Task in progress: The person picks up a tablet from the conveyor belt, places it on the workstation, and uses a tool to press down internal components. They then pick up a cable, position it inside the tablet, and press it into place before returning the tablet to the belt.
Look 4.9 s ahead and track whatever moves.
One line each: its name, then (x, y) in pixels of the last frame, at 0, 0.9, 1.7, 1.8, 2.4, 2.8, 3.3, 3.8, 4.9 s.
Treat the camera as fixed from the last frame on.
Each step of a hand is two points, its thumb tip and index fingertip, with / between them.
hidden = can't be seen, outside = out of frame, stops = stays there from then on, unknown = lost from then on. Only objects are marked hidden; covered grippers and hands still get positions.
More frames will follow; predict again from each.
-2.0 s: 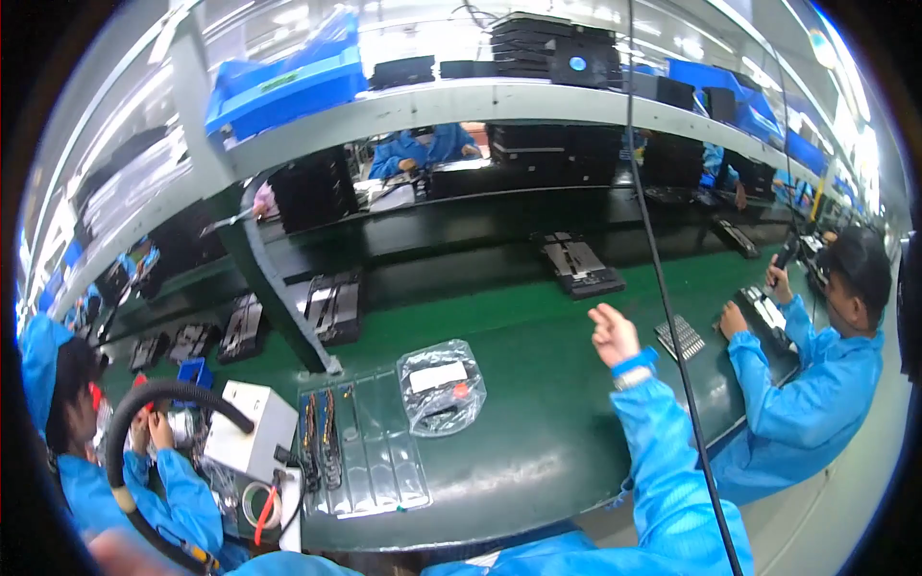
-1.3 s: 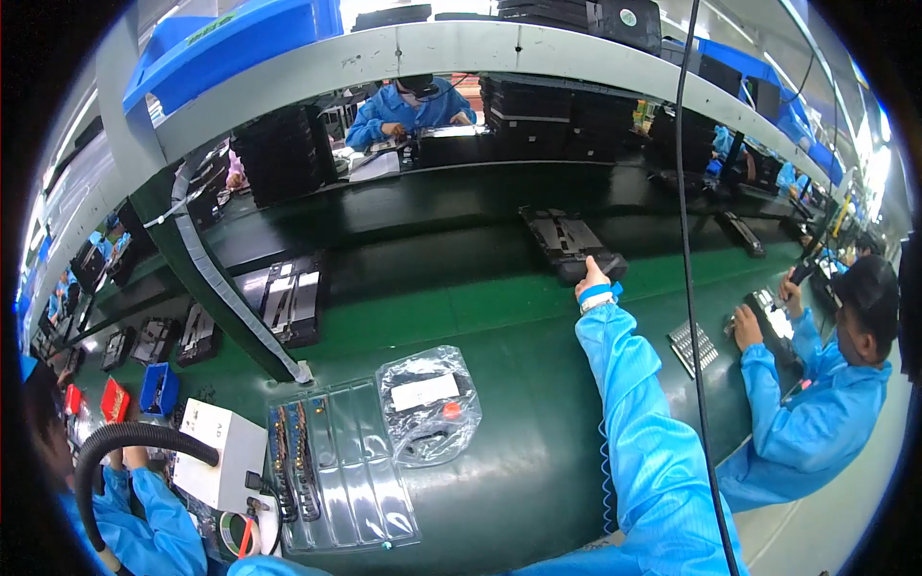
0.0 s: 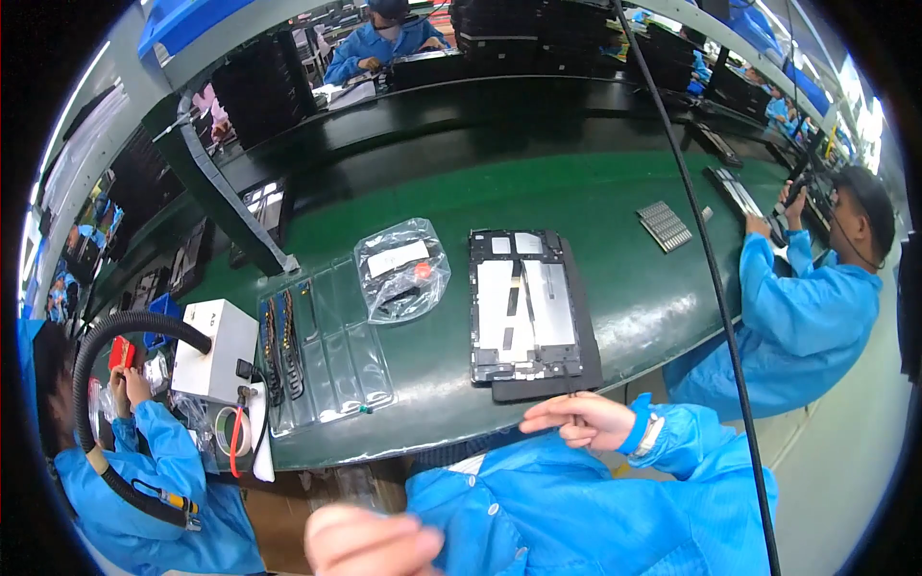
open tablet with black backing pad: (527, 310) (492, 340) (491, 355) (488, 355) (481, 359) stops
black tweezers: (575, 408) (593, 317) (604, 368) (601, 367) (433, 270) (446, 280) (451, 281) (449, 276) (454, 273)
left hand: outside (481, 441)/(438, 410) (440, 435)/(420, 418) (438, 435)/(420, 417) (382, 306)/(391, 292) (385, 312)/(389, 289) (387, 311)/(389, 286) (400, 308)/(395, 296) (403, 311)/(405, 301)
right hand: (555, 401)/(532, 411) (580, 350)/(579, 299) (585, 377)/(585, 332) (585, 374)/(584, 331) (416, 285)/(408, 276) (432, 293)/(426, 280) (438, 293)/(431, 282) (426, 292)/(420, 280) (435, 290)/(431, 277)

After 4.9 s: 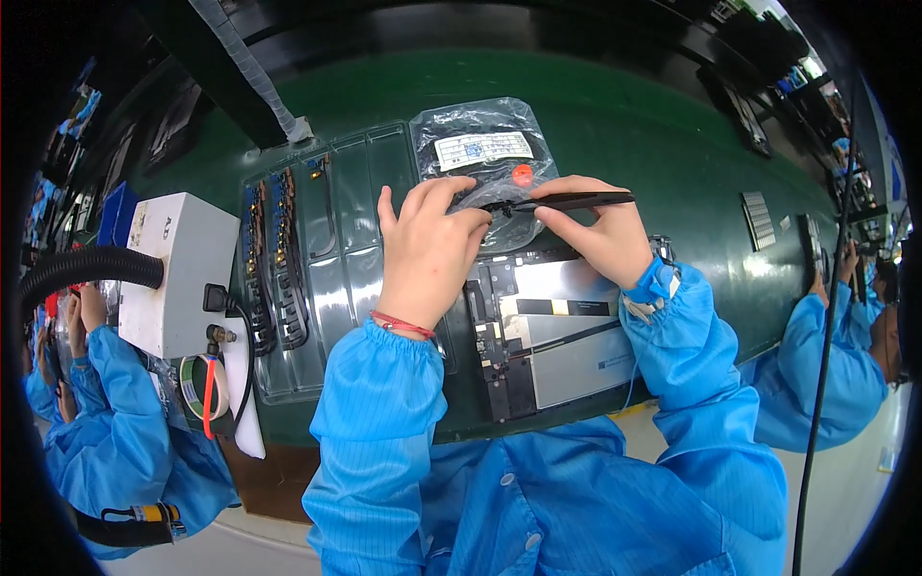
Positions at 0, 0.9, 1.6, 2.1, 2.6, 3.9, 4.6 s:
black tweezers: (573, 200) (670, 234) (295, 442) (316, 474) (342, 508) (640, 242) (647, 248)
small black strip component: (503, 207) (602, 231) hidden hidden hidden (583, 249) (586, 248)
left hand: (475, 229)/(482, 215) (458, 224)/(487, 211) (249, 475)/(238, 446) (213, 490)/(202, 465) (250, 499)/(237, 470) (560, 260)/(572, 237) (558, 264)/(571, 230)
right hand: (539, 216)/(534, 194) (628, 243)/(621, 220) (264, 463)/(260, 461) (211, 465)/(216, 470) (324, 534)/(311, 526) (611, 254)/(602, 240) (616, 257)/(608, 240)

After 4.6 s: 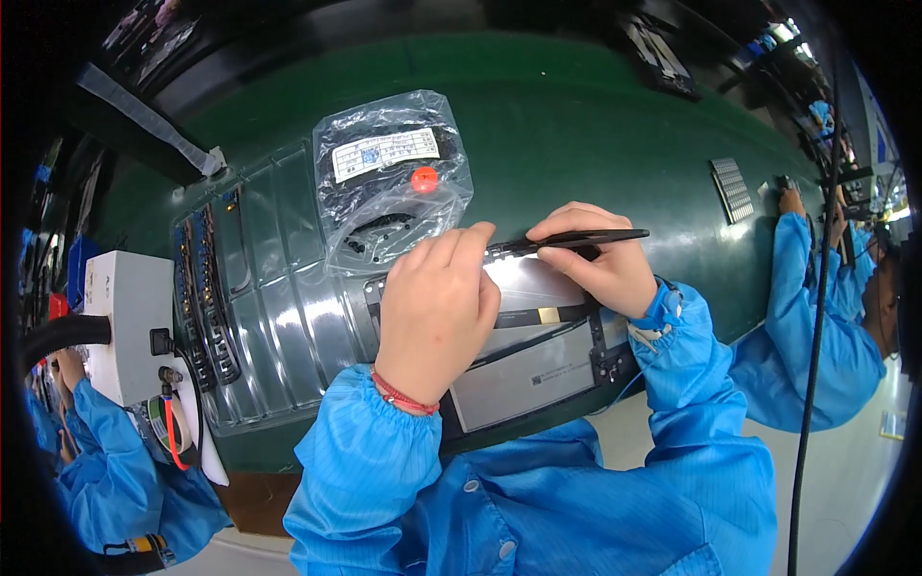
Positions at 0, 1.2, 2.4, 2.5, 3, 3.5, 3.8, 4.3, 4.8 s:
black tweezers: (583, 239) (602, 217) (629, 386) (599, 384) (537, 417) (530, 465) (524, 484) (477, 503) (491, 491)
thin black cable with gold connector: (239, 233) (239, 233) (224, 301) (424, 415) (482, 425) (459, 443) (439, 445) (400, 451) (393, 445)
small black strip component: (507, 248) (527, 235) hidden hidden hidden hidden hidden hidden hidden
left hand: (474, 270)/(486, 230) (486, 271)/(502, 243) (220, 365)/(211, 355) (389, 460)/(404, 461) (490, 481)/(486, 478) (465, 499)/(452, 494) (443, 510)/(437, 505) (407, 510)/(403, 508) (266, 526)/(257, 522)
right hand: (547, 254)/(535, 235) (563, 227)/(556, 212) (574, 394)/(531, 395) (534, 404)/(482, 392) (484, 422)/(479, 410) (488, 461)/(474, 452) (477, 473)/(458, 467) (444, 493)/(419, 485) (449, 490)/(425, 481)

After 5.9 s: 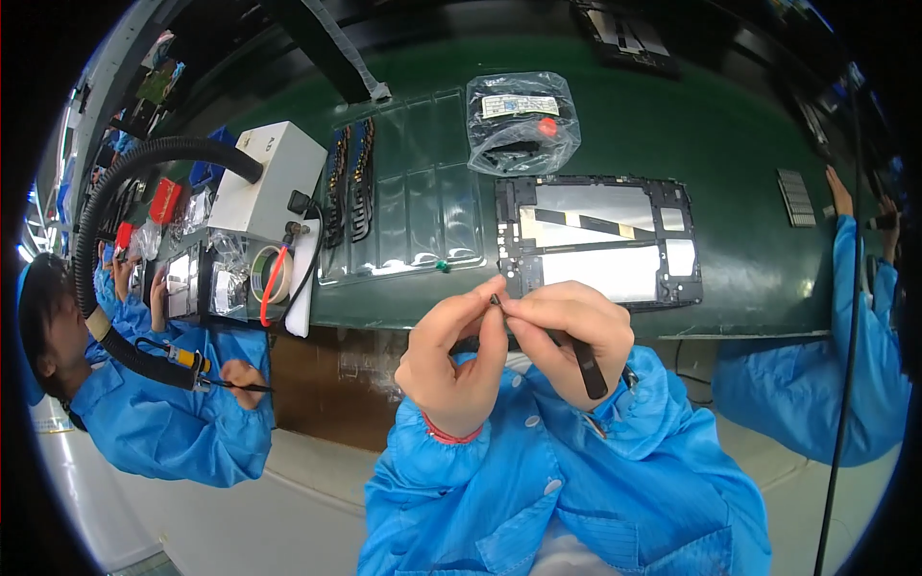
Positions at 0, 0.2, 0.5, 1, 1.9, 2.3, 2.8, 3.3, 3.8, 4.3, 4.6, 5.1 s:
open tablet with black backing pad: (598, 243) (598, 243) (598, 243) (598, 243) (598, 243) (598, 243) (598, 243) (598, 243) (598, 243) (592, 246) (630, 237) (667, 66)
black tweezers: (588, 367) (584, 373) (607, 367) (718, 222) (605, 231) (686, 234) (702, 197) (678, 220) (708, 217) (704, 280) (742, 269) (751, 108)
thin black cable with gold connector: (498, 304) (499, 307) (489, 329) (645, 180) (601, 193) (649, 209) (636, 196) (629, 200) (649, 198) (626, 197) (648, 188) hidden
left hand: (494, 307)/(485, 288) (486, 303)/(478, 288) (418, 275)/(417, 266) (425, 287)/(434, 270) (571, 193)/(596, 146) (590, 230)/(616, 170) (564, 216)/(602, 183) (572, 213)/(602, 196) (617, 219)/(618, 214) (481, 329)/(470, 290) (541, 330)/(530, 290) (639, 205)/(657, 190)
right hand: (510, 327)/(510, 301) (507, 331)/(506, 305) (531, 336)/(526, 313) (690, 198)/(683, 180) (611, 209)/(601, 191) (691, 228)/(681, 196) (685, 196)/(688, 183) (675, 204)/(676, 188) (699, 193)/(706, 172) (696, 278)/(698, 252) (724, 264)/(718, 244) (732, 97)/(731, 103)

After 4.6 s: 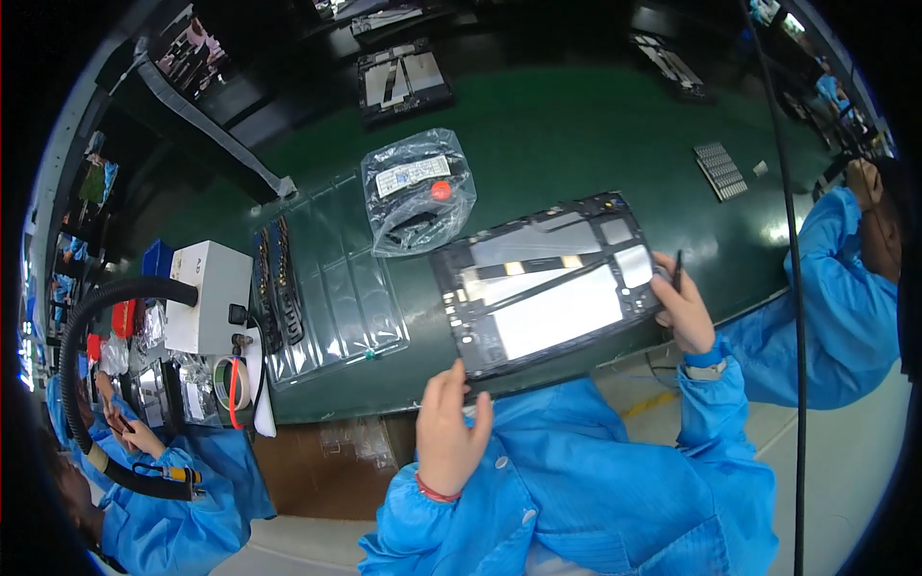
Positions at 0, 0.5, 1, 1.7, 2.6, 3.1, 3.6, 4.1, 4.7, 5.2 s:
open tablet with black backing pad: (547, 285) (561, 85) (524, 69) (450, 69) stops
black tweezers: (677, 274) (659, 98) (608, 61) (551, 173) (479, 196) (475, 205) (488, 196) (504, 221) (502, 225) (497, 224)
left hand: (481, 394)/(461, 360) (552, 246)/(568, 226) (564, 249)/(574, 236) (527, 201)/(506, 170) (508, 227)/(467, 186) (555, 289)/(590, 274) (497, 232)/(480, 201) (509, 221)/(514, 203) (503, 218)/(511, 197) (504, 218)/(505, 193)
right hand: (656, 275)/(648, 255) (638, 93)/(638, 100) (589, 60)/(597, 73) (553, 180)/(541, 171) (514, 218)/(500, 183) (536, 222)/(510, 190) (517, 222)/(506, 191) (514, 239)/(512, 215) stops

